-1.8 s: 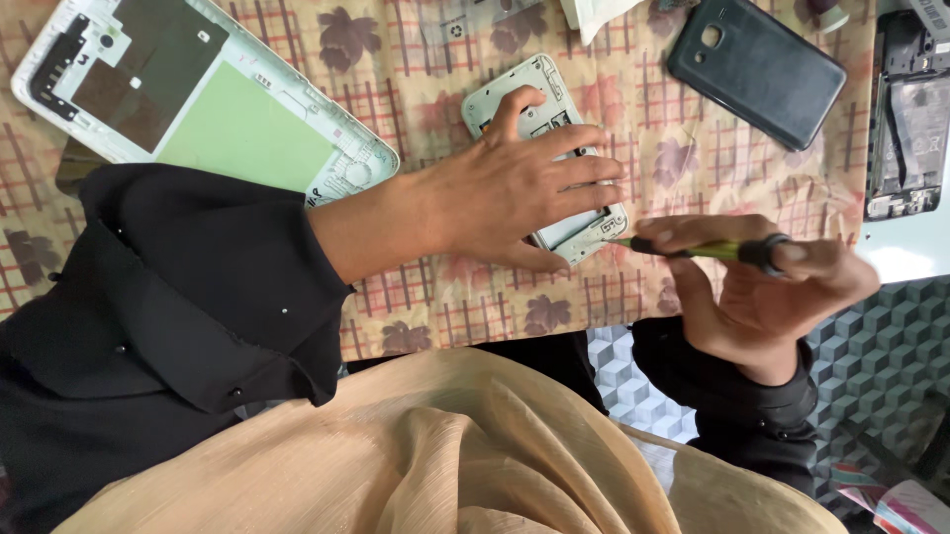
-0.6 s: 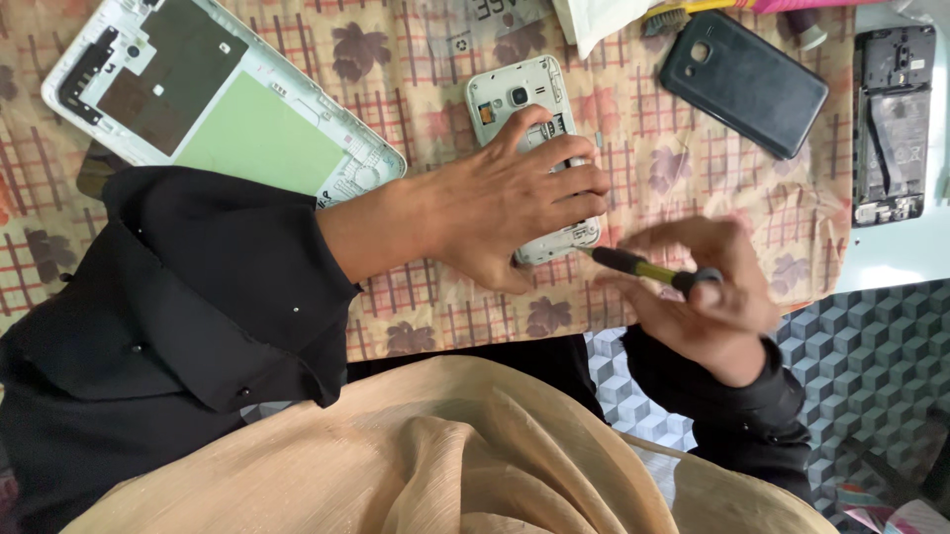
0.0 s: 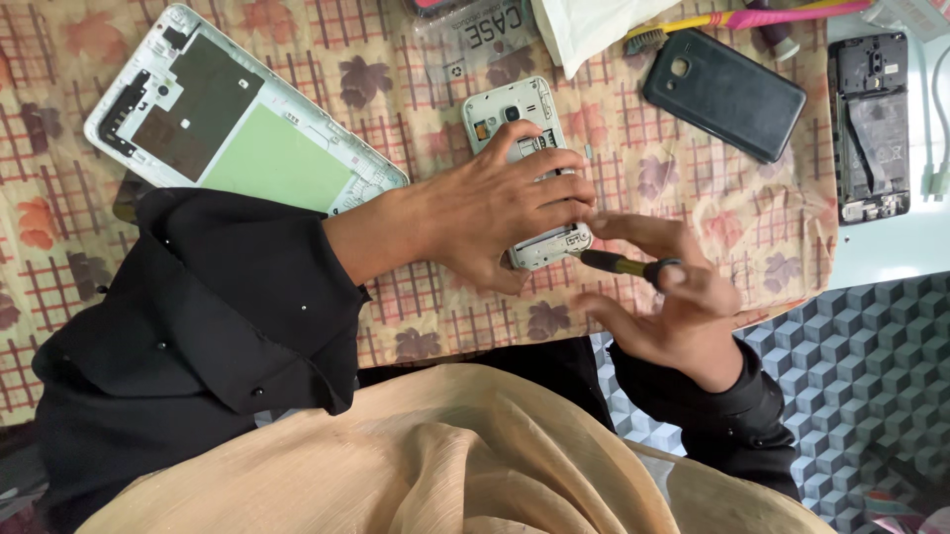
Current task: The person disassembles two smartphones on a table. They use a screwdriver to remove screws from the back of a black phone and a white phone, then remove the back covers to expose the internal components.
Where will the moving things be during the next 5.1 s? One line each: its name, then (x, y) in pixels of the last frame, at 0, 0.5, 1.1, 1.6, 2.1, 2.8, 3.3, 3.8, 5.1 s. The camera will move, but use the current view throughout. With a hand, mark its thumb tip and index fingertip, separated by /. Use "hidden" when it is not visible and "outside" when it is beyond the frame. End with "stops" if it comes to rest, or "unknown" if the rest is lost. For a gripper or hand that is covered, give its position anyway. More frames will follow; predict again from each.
green and black screwdriver: (628, 267) (629, 261) (693, 261) (683, 253) (670, 253) (665, 263) (634, 253) (657, 240) (668, 245)
right hand: (585, 297)/(650, 270) (585, 263)/(667, 244) (631, 258)/(742, 256) (629, 246)/(729, 249) (623, 245)/(707, 253) (626, 252)/(690, 251) (601, 283)/(659, 262) (626, 241)/(708, 221) (635, 245)/(727, 235)

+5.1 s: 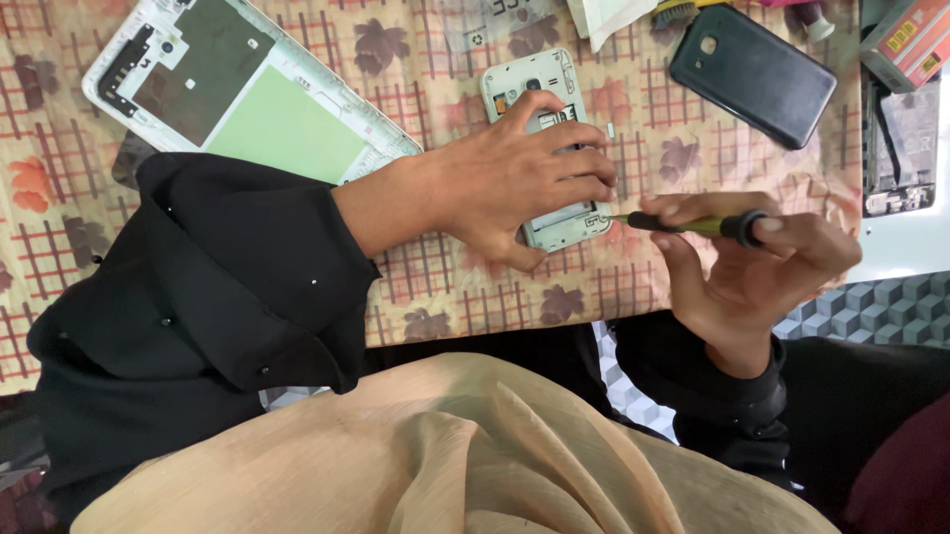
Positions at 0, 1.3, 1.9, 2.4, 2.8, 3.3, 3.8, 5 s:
green and black screwdriver: (695, 224) (689, 221) (698, 204) (707, 242) (648, 255) (633, 256) (600, 267) (514, 339)
right hand: (658, 224)/(762, 212) (651, 222)/(756, 213) (635, 214)/(755, 186) (639, 234)/(782, 229) (594, 250)/(695, 240) (583, 258)/(668, 256) (583, 272)/(625, 256) (519, 279)/(518, 287)

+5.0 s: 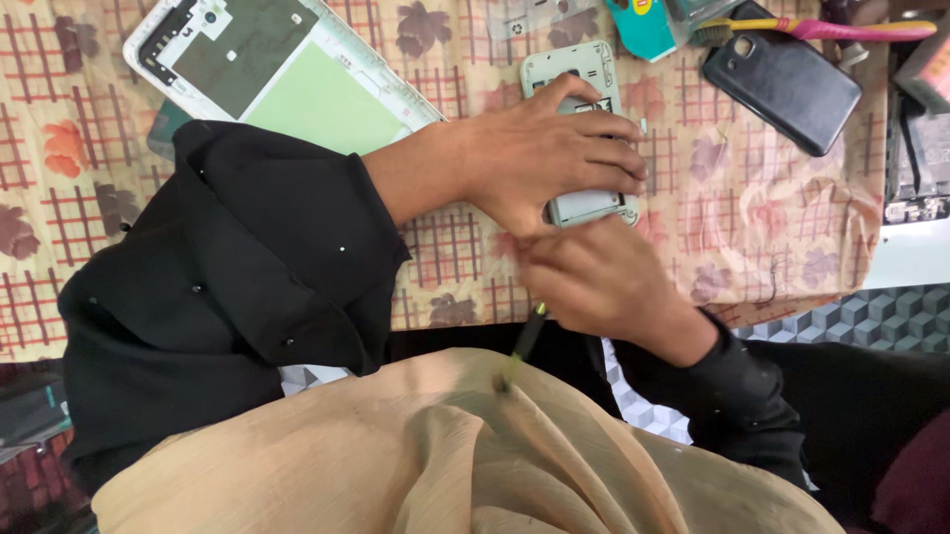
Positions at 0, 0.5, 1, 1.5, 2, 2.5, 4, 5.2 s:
green and black screwdriver: (531, 326) (557, 342) (545, 355) (638, 375) (711, 241) (708, 216) (648, 241) (640, 234)
left hand: (558, 237)/(628, 193) (548, 238)/(626, 192) (556, 357)/(557, 350) (610, 354)/(626, 369) (610, 286)/(699, 229) (543, 247)/(639, 163) stops
right hand: (539, 266)/(538, 273) (556, 287)/(565, 296) (555, 301)/(553, 288) (609, 314)/(649, 248) (719, 243)/(831, 234) (648, 238)/(773, 200) (629, 253)/(690, 232) (596, 260)/(674, 216)

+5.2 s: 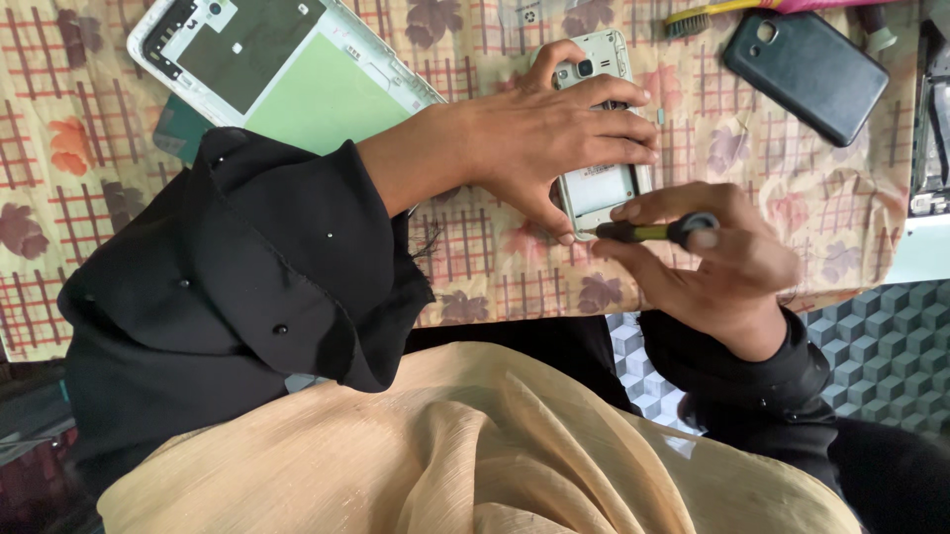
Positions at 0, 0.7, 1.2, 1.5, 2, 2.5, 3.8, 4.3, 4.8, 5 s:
green and black screwdriver: (649, 231) (632, 257) (856, 132) outside outside outside (728, 141) (627, 221) (616, 229) (615, 227)
small white smartphone: (600, 135) (597, 137) (593, 135) (591, 135) (589, 121) (590, 116) (567, 129) stops
left hand: (548, 242)/(640, 160) (548, 242)/(639, 159) (563, 241)/(648, 151) (595, 285)/(637, 208) (614, 266)/(628, 207) (604, 257)/(623, 205) (533, 214)/(538, 195) (532, 246)/(554, 198) stops
right hand: (602, 257)/(685, 213) (600, 276)/(655, 257) (757, 136)/(944, 106) outside (674, 14)/outside (679, 21)/outside (725, 180)/(711, 118) (669, 215)/(604, 223) (597, 236)/(658, 213) (601, 237)/(661, 215)

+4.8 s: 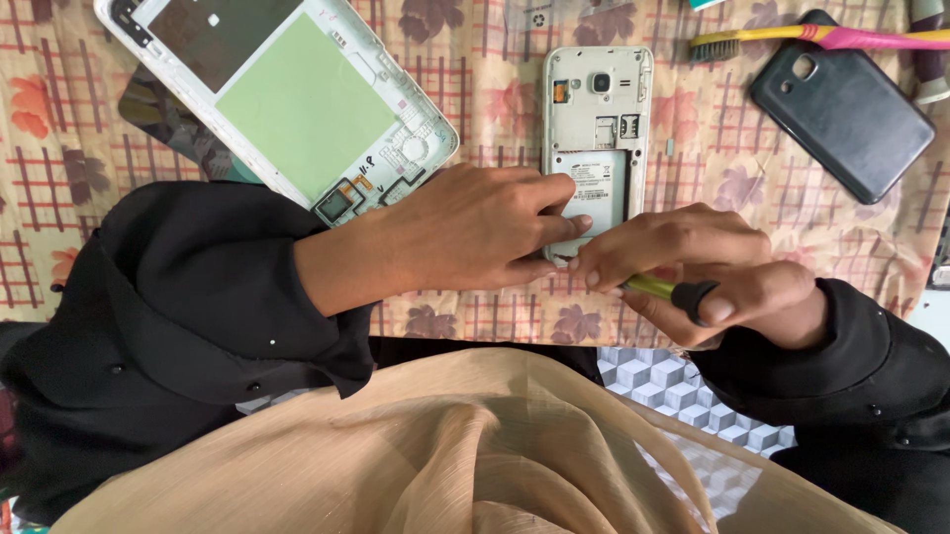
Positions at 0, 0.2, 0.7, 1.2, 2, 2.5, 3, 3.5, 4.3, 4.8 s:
green and black screwdriver: (644, 285) (643, 281) (656, 288) (652, 285) (592, 294) (622, 274) (601, 307) (819, 250) (780, 228) (774, 211)
left hand: (549, 273)/(573, 225) (549, 273)/(576, 224) (549, 270)/(578, 223) (550, 271)/(579, 222) (551, 272)/(555, 240) (539, 273)/(568, 228) (554, 268)/(542, 253) (543, 252)/(541, 238) (551, 245)/(534, 239) (535, 241)/(542, 234)
right hand: (619, 280)/(703, 288) (622, 281)/(705, 288) (713, 295)/(633, 282) (709, 301)/(627, 282) (593, 296)/(607, 321) (620, 310)/(666, 290) (616, 328)/(625, 337) (747, 273)/(761, 251) (729, 255)/(723, 209) (707, 218)/(820, 132)

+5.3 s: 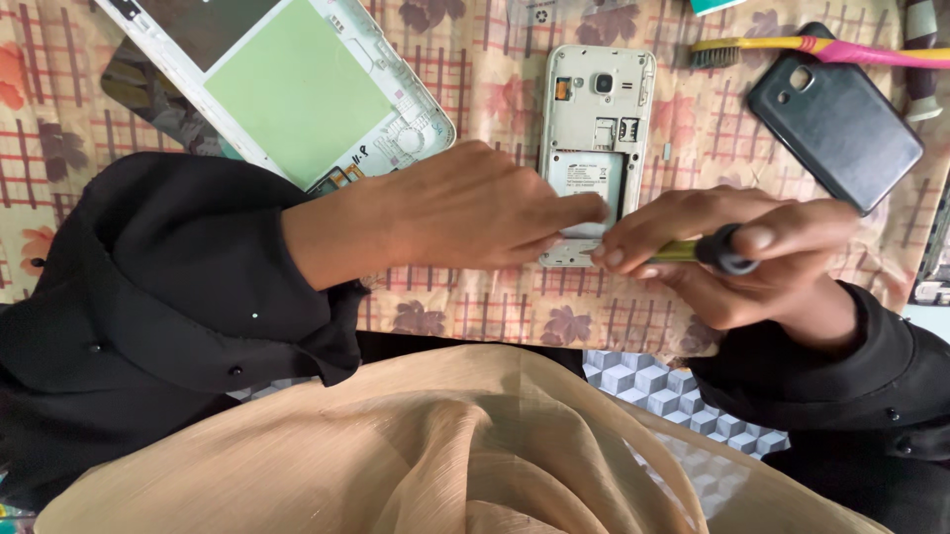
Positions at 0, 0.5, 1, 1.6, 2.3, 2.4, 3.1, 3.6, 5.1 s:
green and black screwdriver: (672, 251) (655, 266) (651, 274) (667, 267) (651, 288) (653, 290) (661, 280) (660, 282) (649, 300)
left hand: (550, 239)/(580, 203) (571, 249)/(584, 219) (568, 252)/(584, 217) (572, 246)/(582, 216) (566, 253)/(584, 220) (564, 254)/(584, 220) (548, 253)/(557, 231) (564, 290)/(556, 235) (570, 287)/(557, 239)
right hand: (670, 273)/(744, 228) (650, 286)/(695, 257) (710, 317)/(672, 285) (665, 303)/(723, 264) (645, 342)/(702, 309) (632, 355)/(689, 310) (639, 286)/(708, 293) (642, 299)/(701, 290) (683, 326)/(691, 321)

